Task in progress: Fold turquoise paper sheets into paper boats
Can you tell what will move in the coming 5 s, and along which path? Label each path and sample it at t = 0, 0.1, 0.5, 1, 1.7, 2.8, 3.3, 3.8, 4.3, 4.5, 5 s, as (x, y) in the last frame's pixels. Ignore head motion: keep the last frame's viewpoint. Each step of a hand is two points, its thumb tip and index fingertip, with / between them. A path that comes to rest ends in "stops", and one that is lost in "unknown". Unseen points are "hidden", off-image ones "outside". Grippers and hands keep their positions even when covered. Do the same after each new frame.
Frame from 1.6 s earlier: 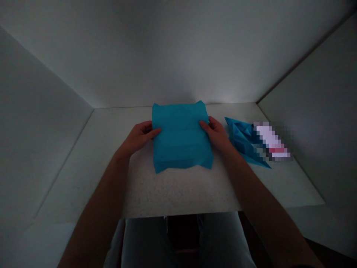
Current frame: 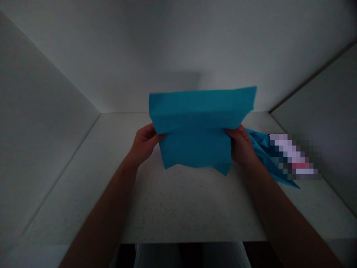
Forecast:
turquoise paper sheet: (196, 128) (194, 146) (193, 149) (186, 153) (188, 155) (184, 158) (185, 158) (187, 158) (182, 158) (179, 157) (187, 161)
left hand: (169, 132)/(166, 130) (166, 130)/(165, 133) (172, 135)/(168, 131) (178, 155)/(173, 146) (183, 166)/(184, 146) (187, 158)/(183, 140) (186, 158)/(184, 140) (186, 157)/(184, 140) (180, 153)/(177, 134) (172, 146)/(164, 134) (185, 153)/(183, 150)
right hand: (224, 129)/(219, 127) (223, 130)/(219, 132) (213, 134)/(214, 130) (199, 152)/(198, 149) (199, 161)/(198, 137) (193, 161)/(186, 152) (192, 163)/(186, 147) (213, 185)/(209, 164) (186, 150)/(181, 142) (185, 154)/(182, 142) (191, 150)/(185, 137)

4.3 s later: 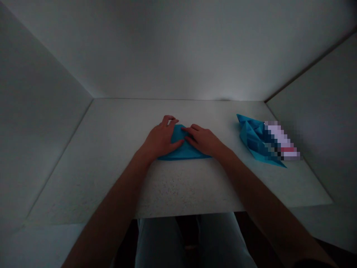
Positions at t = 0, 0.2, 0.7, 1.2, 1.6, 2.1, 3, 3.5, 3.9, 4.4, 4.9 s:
turquoise paper sheet: (182, 144) (180, 143) (187, 146) (186, 147) (185, 148) (181, 147) (189, 150) stops
left hand: (181, 139)/(178, 121) (172, 133)/(164, 121) (186, 138)/(184, 136) (184, 143)/(184, 134) (179, 145)/(181, 133) (161, 154)/(167, 146) (189, 166)/(187, 149) (181, 147)/(179, 143) (178, 147)/(182, 144) (186, 152)/(184, 153) (177, 154)/(165, 155)
right hand: (186, 136)/(181, 129) (185, 141)/(182, 129) (191, 136)/(185, 124) (188, 137)/(184, 127) (186, 136)/(183, 125) (184, 137)/(183, 125) (197, 159)/(191, 144) (199, 142)/(197, 139) (200, 145)/(194, 143) (193, 150)/(192, 153) (202, 147)/(206, 149)

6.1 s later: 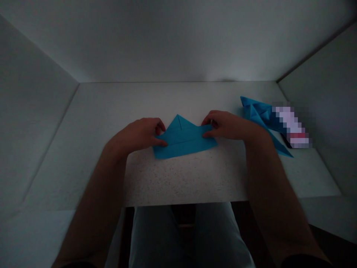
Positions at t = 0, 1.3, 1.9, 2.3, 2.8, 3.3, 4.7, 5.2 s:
turquoise paper sheet: (184, 139) (183, 129) (183, 125) (184, 125) (177, 136) (174, 134) (178, 124) (178, 121)
left hand: (164, 144)/(161, 132) (163, 140)/(168, 138) (163, 135)/(162, 134) (164, 133)/(162, 132) (156, 121)/(156, 119) (156, 122)/(158, 116) (156, 123)/(155, 112) (156, 124)/(152, 112)
right hand: (203, 135)/(202, 128) (183, 138)/(179, 133) (175, 147)/(166, 141) (174, 148)/(166, 141) (193, 142)/(190, 135) (196, 152)/(191, 146) (197, 124)/(197, 108) (197, 117)/(196, 104)

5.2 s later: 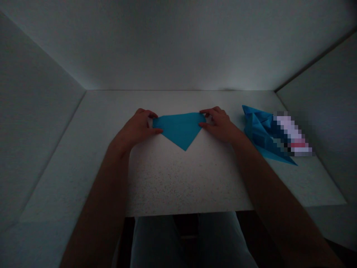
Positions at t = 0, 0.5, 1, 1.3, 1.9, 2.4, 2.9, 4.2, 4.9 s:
turquoise paper sheet: (182, 128) (183, 133) (183, 136) (185, 138) (184, 141) (187, 127) (184, 130) (182, 131) (186, 131)
left hand: (160, 131)/(156, 118) (162, 132)/(158, 116) (158, 130)/(162, 126) (163, 137)/(163, 134) (161, 139)/(159, 132) (164, 131)/(167, 130) (164, 140)/(162, 130) (169, 139)/(171, 139) (173, 147)/(171, 141)
right hand: (200, 124)/(199, 112) (202, 127)/(202, 123) (208, 129)/(202, 127) (204, 132)/(202, 131) (201, 139)/(203, 131) (213, 130)/(209, 128) (181, 145)/(174, 137) (190, 135)/(182, 132) (206, 126)/(207, 119)

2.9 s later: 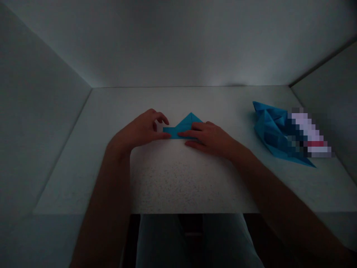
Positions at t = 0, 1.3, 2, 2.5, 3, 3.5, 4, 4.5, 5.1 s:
turquoise paper sheet: (190, 128) (188, 129) (191, 129) (191, 128) (190, 133) (194, 145) (196, 145) (198, 146) (194, 145)
left hand: (169, 138)/(167, 127) (174, 137)/(176, 137) (178, 145)/(176, 139) (178, 145)/(176, 139) (190, 149)/(193, 128) (191, 140)/(192, 125) (195, 139)/(198, 125) stops
right hand: (186, 143)/(179, 135) (196, 133)/(187, 130) (212, 124)/(213, 116) (213, 119)/(207, 120) (207, 131)/(198, 124) (200, 138)/(193, 129) (205, 134)/(199, 124) (210, 129)/(204, 117) (207, 128)/(201, 125)

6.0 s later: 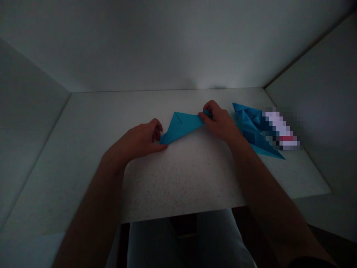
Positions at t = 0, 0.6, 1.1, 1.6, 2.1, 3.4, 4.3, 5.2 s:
turquoise paper sheet: (182, 125) (183, 119) (182, 122) (183, 127) (184, 128) (173, 122) (179, 126) (178, 133)
left hand: (167, 147)/(161, 134) (161, 127)/(161, 126) (169, 123)/(167, 120) (180, 130)/(174, 115) (175, 127)/(173, 113) (165, 123)/(164, 112) (166, 126)/(169, 114) (170, 138)/(170, 134)
right hand: (199, 114)/(201, 112) (194, 119)/(196, 112) (191, 116)/(189, 105) (184, 124)/(179, 107) (185, 125)/(181, 111) (178, 134)/(172, 131) (185, 124)/(188, 115) (188, 135)/(184, 129)

